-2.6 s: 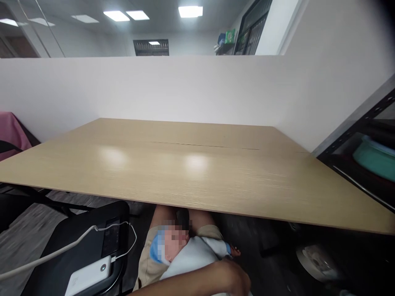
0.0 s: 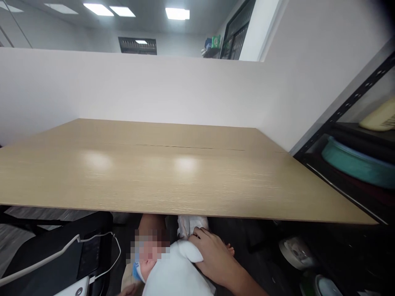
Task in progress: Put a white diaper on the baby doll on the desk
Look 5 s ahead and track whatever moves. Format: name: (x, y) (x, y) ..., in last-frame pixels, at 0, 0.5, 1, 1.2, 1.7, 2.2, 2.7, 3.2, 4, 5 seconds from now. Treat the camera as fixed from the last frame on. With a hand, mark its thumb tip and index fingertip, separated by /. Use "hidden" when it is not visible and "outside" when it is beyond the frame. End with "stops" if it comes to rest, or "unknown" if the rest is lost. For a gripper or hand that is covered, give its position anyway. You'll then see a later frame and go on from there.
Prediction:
baby doll in white clothes: (180, 275) (187, 282) (190, 208) (188, 201) (209, 261) outside outside outside outside outside
blue and white baby hat: (136, 263) (136, 263) (136, 263) (136, 263) (136, 263) (136, 263) (151, 254) (150, 240) (158, 238) (156, 249)
right hand: (195, 254)/(190, 251) (223, 246)/(206, 236) (213, 186)/(213, 186) (212, 185)/(211, 184) (235, 208)/(225, 197) (234, 284)/(214, 264) (225, 275)/(220, 270) (213, 271)/(202, 264) (191, 237)/(183, 227) (183, 245)/(172, 231)

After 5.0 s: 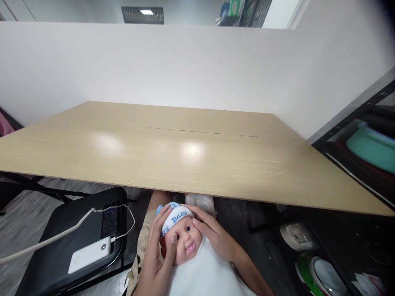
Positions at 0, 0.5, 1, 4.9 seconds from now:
baby doll in white clothes: (201, 278) (195, 280) (194, 285) (189, 288)
blue and white baby hat: (172, 216) (160, 224) (160, 219) (172, 212)
right hand: (193, 218)/(183, 206) (186, 224)/(178, 215) (194, 224)/(183, 204) (210, 233)/(201, 219)

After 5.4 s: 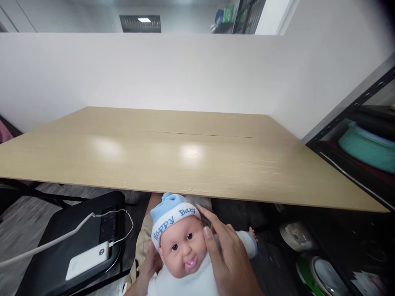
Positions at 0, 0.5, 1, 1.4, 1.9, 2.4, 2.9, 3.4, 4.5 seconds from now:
blue and white baby hat: (172, 214) (174, 213) (171, 215) (174, 213) (177, 213) (177, 217) (174, 218) (175, 219) (171, 224)
right hand: (206, 228)/(197, 207) (207, 225)/(195, 209) (209, 225)/(198, 209) (208, 228)/(197, 208) (208, 225)/(196, 209) (207, 227)/(196, 207) (206, 224)/(197, 213) (209, 226)/(199, 215) (204, 224)/(195, 216)

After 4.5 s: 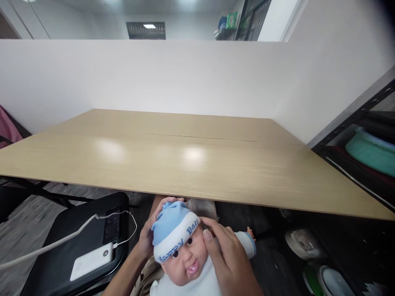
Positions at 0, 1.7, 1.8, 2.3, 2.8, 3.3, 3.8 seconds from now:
baby doll in white clothes: (194, 289) (212, 281) (209, 273) (206, 203) (197, 174) (195, 158) (195, 136)
blue and white baby hat: (173, 228) (200, 138) stops
right hand: (207, 229)/(197, 220) (249, 262)/(224, 224) (245, 248)/(226, 224) (233, 185)/(234, 185) (218, 164)/(220, 163) (214, 153)/(215, 148) (210, 134)/(210, 130)

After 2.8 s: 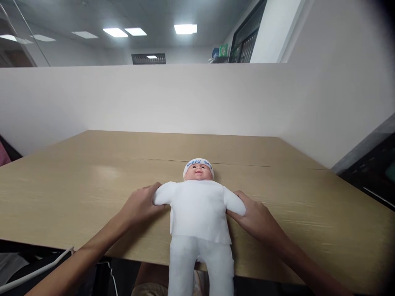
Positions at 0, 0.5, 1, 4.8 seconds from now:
baby doll in white clothes: (199, 222) (195, 191) (195, 160) (193, 152)
left hand: (165, 203)/(159, 198) (170, 180)/(164, 170) (177, 156)/(171, 152) unknown
right hand: (228, 205)/(229, 202) (220, 185)/(220, 178) (212, 158)/(211, 153) (177, 248)/(178, 218)

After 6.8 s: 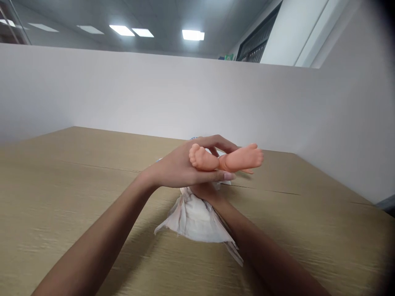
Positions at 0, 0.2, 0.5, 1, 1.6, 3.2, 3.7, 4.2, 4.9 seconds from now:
baby doll in white clothes: (207, 160) (206, 162) (202, 172) (201, 177) (200, 173) stops
white diaper: hidden hidden (202, 225) (202, 225) (202, 225) (201, 179) (197, 180) (199, 207) (200, 212)
left hand: (234, 178)/(238, 160) (232, 180)/(236, 159) (231, 212)/(232, 187) (197, 244)/(203, 219) (166, 242)/(185, 234) (190, 157)/(184, 166) (194, 160)/(191, 166) (187, 177)/(179, 178) (225, 206)/(223, 196)

